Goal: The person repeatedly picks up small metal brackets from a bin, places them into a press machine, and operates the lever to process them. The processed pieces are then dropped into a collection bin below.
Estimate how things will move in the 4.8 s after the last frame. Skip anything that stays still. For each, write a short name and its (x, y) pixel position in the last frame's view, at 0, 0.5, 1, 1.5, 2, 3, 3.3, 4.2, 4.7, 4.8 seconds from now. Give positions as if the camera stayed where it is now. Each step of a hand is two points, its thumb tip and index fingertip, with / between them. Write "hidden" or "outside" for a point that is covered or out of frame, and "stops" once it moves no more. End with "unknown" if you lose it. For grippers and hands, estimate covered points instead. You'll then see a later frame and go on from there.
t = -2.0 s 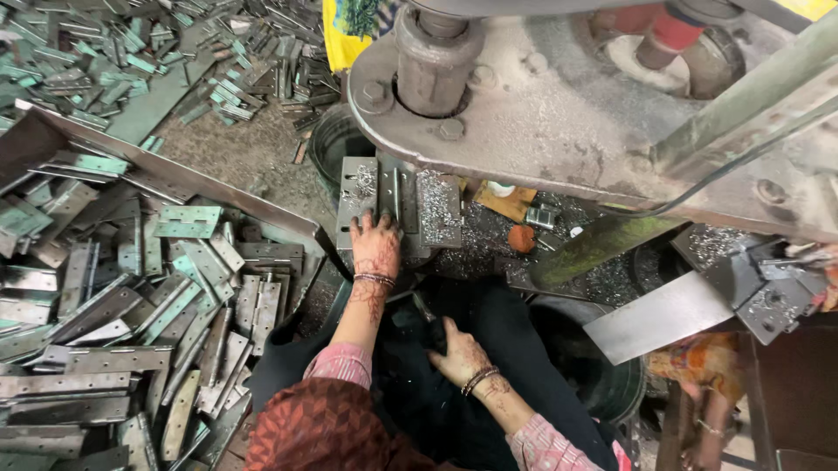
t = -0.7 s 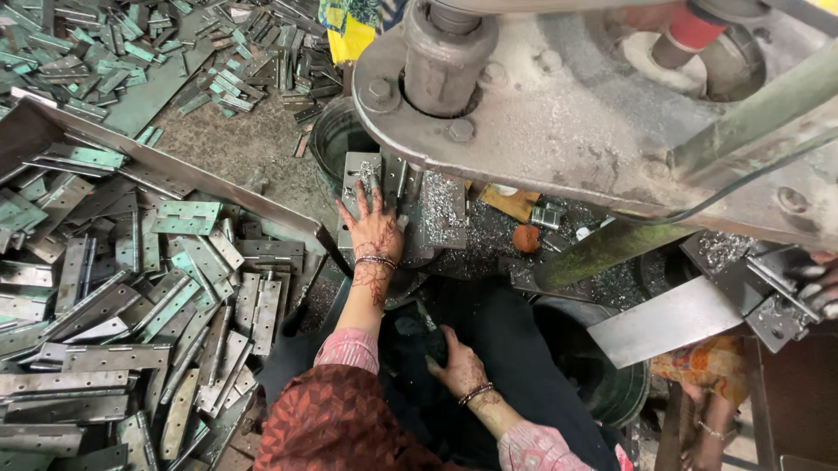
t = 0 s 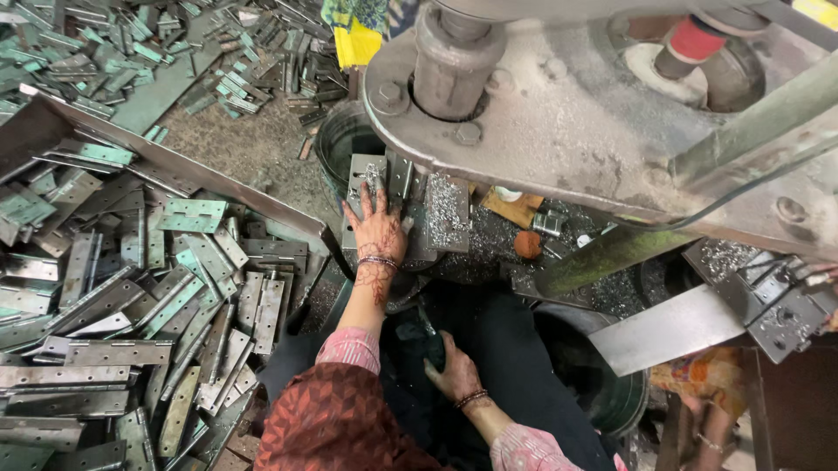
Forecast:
bent metal lever with black wrapped grip: (433, 345) (439, 332) (441, 324) (442, 326) (438, 323) (427, 334) (422, 332) stops
steel hinge with holes: (407, 181) (385, 173) (385, 173) (385, 173) (385, 173) (385, 173) (385, 173) hidden hidden hidden
green-tinted steel hinge: hidden hidden (223, 335) (228, 314) (228, 328) (370, 215) (382, 219) (389, 203) stops
left hand: (403, 223)/(398, 205) (356, 243)/(340, 210) (240, 352)/(217, 343) (229, 333)/(222, 312) (244, 358)/(213, 344) (371, 260)/(364, 231) (391, 269)/(390, 240) (394, 264)/(393, 243) (383, 247)/(381, 238) (383, 242)/(381, 235)
right hand: (424, 360)/(442, 326) (431, 351)/(444, 316) (449, 336)/(440, 310) (447, 334)/(440, 307) (444, 334)/(437, 307) (430, 352)/(428, 319) (426, 354)/(428, 322) (411, 360)/(429, 324) stops

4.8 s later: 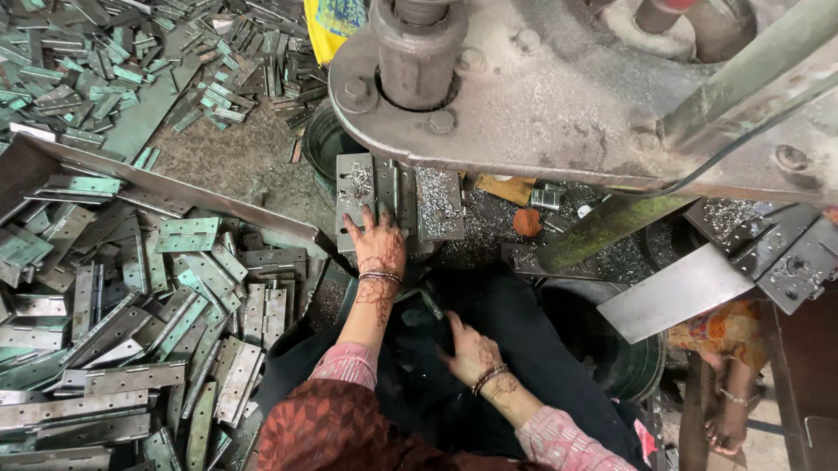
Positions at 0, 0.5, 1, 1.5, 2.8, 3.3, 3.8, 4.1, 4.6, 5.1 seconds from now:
green-tinted steel hinge: (395, 194) (393, 190) (395, 191) (395, 185) (396, 180) (396, 197) (399, 224) (399, 241) (411, 229) (400, 222)
left hand: (396, 237)/(393, 229) (391, 239)/(390, 230) (400, 235)/(396, 225) (399, 216)/(398, 213) (394, 213)/(388, 191) (410, 245)/(395, 234) (394, 264)/(395, 239) (377, 251)/(372, 233) (351, 240)/(350, 205) (395, 258)/(398, 231)
right hand: (441, 355)/(450, 311) (442, 348)/(450, 306) (435, 349)/(448, 313) (435, 356)/(446, 317) (433, 356)/(446, 320) (440, 346)/(450, 304) (439, 350)/(450, 309) (437, 290)/(447, 261) (449, 256)/(453, 239) (422, 302)/(418, 263)

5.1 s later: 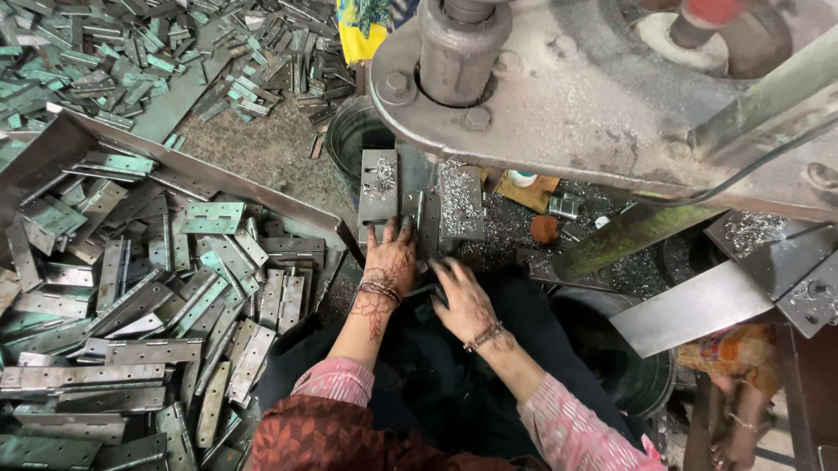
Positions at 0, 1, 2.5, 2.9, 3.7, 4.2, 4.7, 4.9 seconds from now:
bent metal lever with black wrapped grip: (446, 311) (452, 319) (448, 331) (450, 324) (466, 314) (460, 314) stops
green-tinted steel hinge: (419, 221) (418, 203) (416, 180) (415, 177) (406, 163) stops
left hand: (411, 257)/(414, 230) (418, 241)/(410, 223) (417, 227)/(411, 211) (410, 219)/(408, 201) (346, 228)/(334, 196) (269, 347)/(254, 323) (291, 340)/(265, 319) (276, 339)/(252, 320)
right hand: (436, 301)/(434, 262) (451, 349)/(460, 302) (441, 350)/(453, 310) (447, 348)/(458, 304) (469, 339)/(468, 301) (469, 327)/(462, 295) stops

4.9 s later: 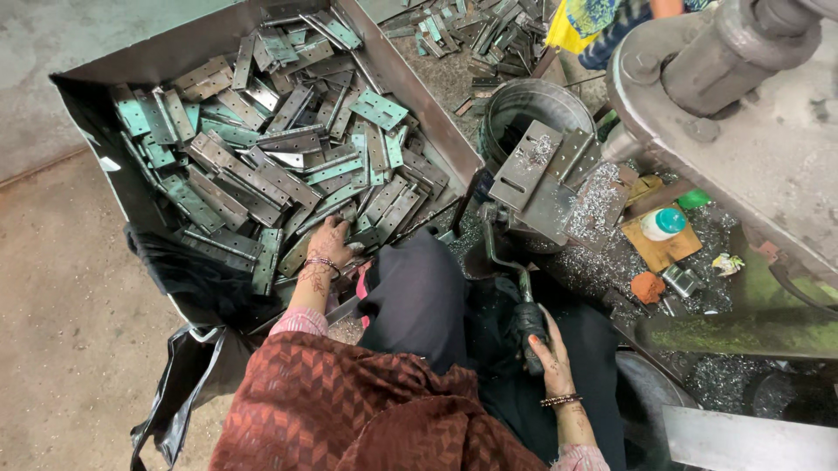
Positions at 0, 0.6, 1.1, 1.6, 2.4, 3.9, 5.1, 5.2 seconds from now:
bent metal lever with black wrapped grip: (529, 319) (530, 323) (516, 323) (522, 326) (501, 334) (513, 326) (500, 334) (496, 336)
dark steel hinge with holes: (351, 233) (346, 242) (441, 166) (530, 208) (542, 204) (556, 185) stops
left hand: (359, 247)/(350, 221) (332, 245)/(334, 219) (430, 174)/(434, 144) (508, 252)/(530, 232) (516, 234)/(540, 222) (540, 216)/(538, 211) (539, 204)/(539, 190) (541, 206)/(539, 191)
right hand: (532, 336)/(538, 307) (528, 343)/(537, 311) (513, 341)/(526, 311) (515, 343)/(528, 313) (483, 344)/(514, 321) (498, 351)/(528, 317) (483, 347)/(514, 322) (483, 345)/(513, 321)

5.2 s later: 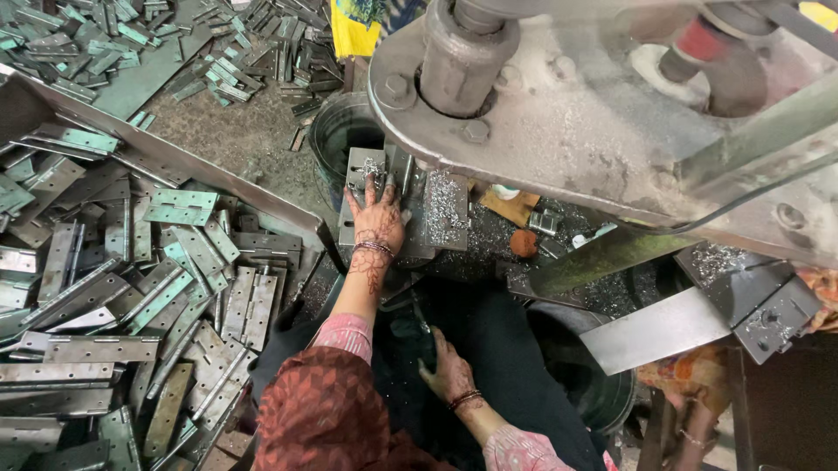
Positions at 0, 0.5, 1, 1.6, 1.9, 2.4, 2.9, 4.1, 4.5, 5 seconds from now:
bent metal lever with black wrapped grip: (427, 345) (434, 330) (432, 332) (434, 333) (434, 333) (432, 323) (427, 339) (429, 332) (430, 332) (429, 341)
dark steel hinge with holes: (406, 178) (406, 185) (404, 224) (434, 240) (412, 231) (407, 220) (405, 212) (401, 205) (409, 185) (411, 183)
left hand: (405, 209)/(398, 193) (402, 235)/(397, 217) (391, 262)/(393, 245) (389, 240)/(394, 219) (380, 235)/(371, 203) (404, 259)/(401, 231) (395, 252)/(397, 233) (407, 257)/(395, 227) (411, 234)/(401, 211) (408, 232)/(405, 201)
right hand: (420, 359)/(436, 322) (431, 358)/(441, 312) (426, 358)/(439, 312) (449, 262)/(456, 252) (439, 265)/(442, 250) (427, 336)/(434, 291) (420, 358)/(436, 314) (426, 357)/(437, 310) (430, 363)/(438, 313) (422, 359)/(435, 316)

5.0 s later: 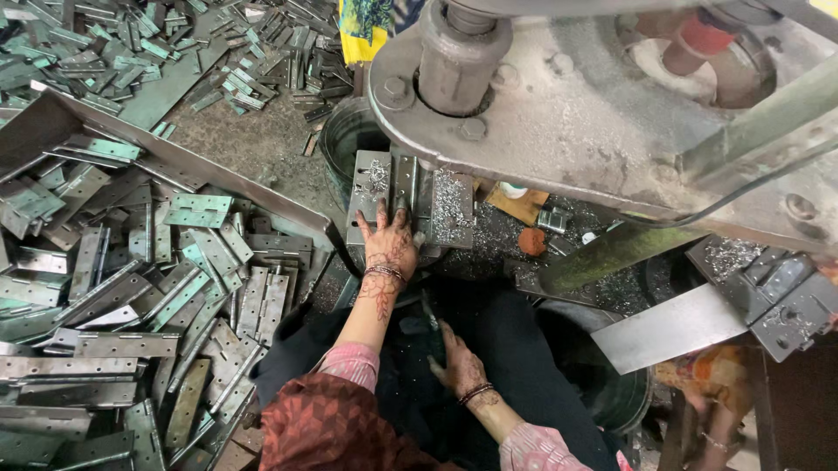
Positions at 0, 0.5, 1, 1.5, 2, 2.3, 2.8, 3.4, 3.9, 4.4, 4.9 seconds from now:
bent metal lever with black wrapped grip: (436, 341) (437, 343) (434, 334) (439, 324) (438, 315) (444, 318) (443, 319) (438, 323) (433, 333) (434, 331) (427, 335)
dark steel hinge with holes: (415, 186) (410, 180) (400, 173) (400, 173) (400, 173) (400, 173) (400, 173) (400, 173) (400, 173) (400, 173) hidden
grey steel hinge with holes: hidden hidden hidden hidden (202, 371) (202, 371) (203, 363) (200, 340) (367, 236) (392, 227) (400, 218)
left hand: (413, 234)/(411, 204) (413, 220)/(407, 200) (399, 225)/(388, 198) (205, 317)/(196, 301) (222, 386)/(200, 369) (220, 372)/(205, 355) (214, 362)/(181, 361) (202, 356)/(171, 340) (345, 244)/(339, 216) (393, 278)/(386, 240) (390, 264)/(390, 244)
right hand: (429, 360)/(442, 317) (433, 366)/(443, 319) (427, 354)/(441, 313) (449, 335)/(441, 303) (452, 326)/(440, 296) (455, 328)/(442, 299) (452, 330)/(441, 301) (448, 338)/(440, 304) (438, 355)/(433, 318) (436, 353)/(435, 315) (422, 367)/(436, 318)

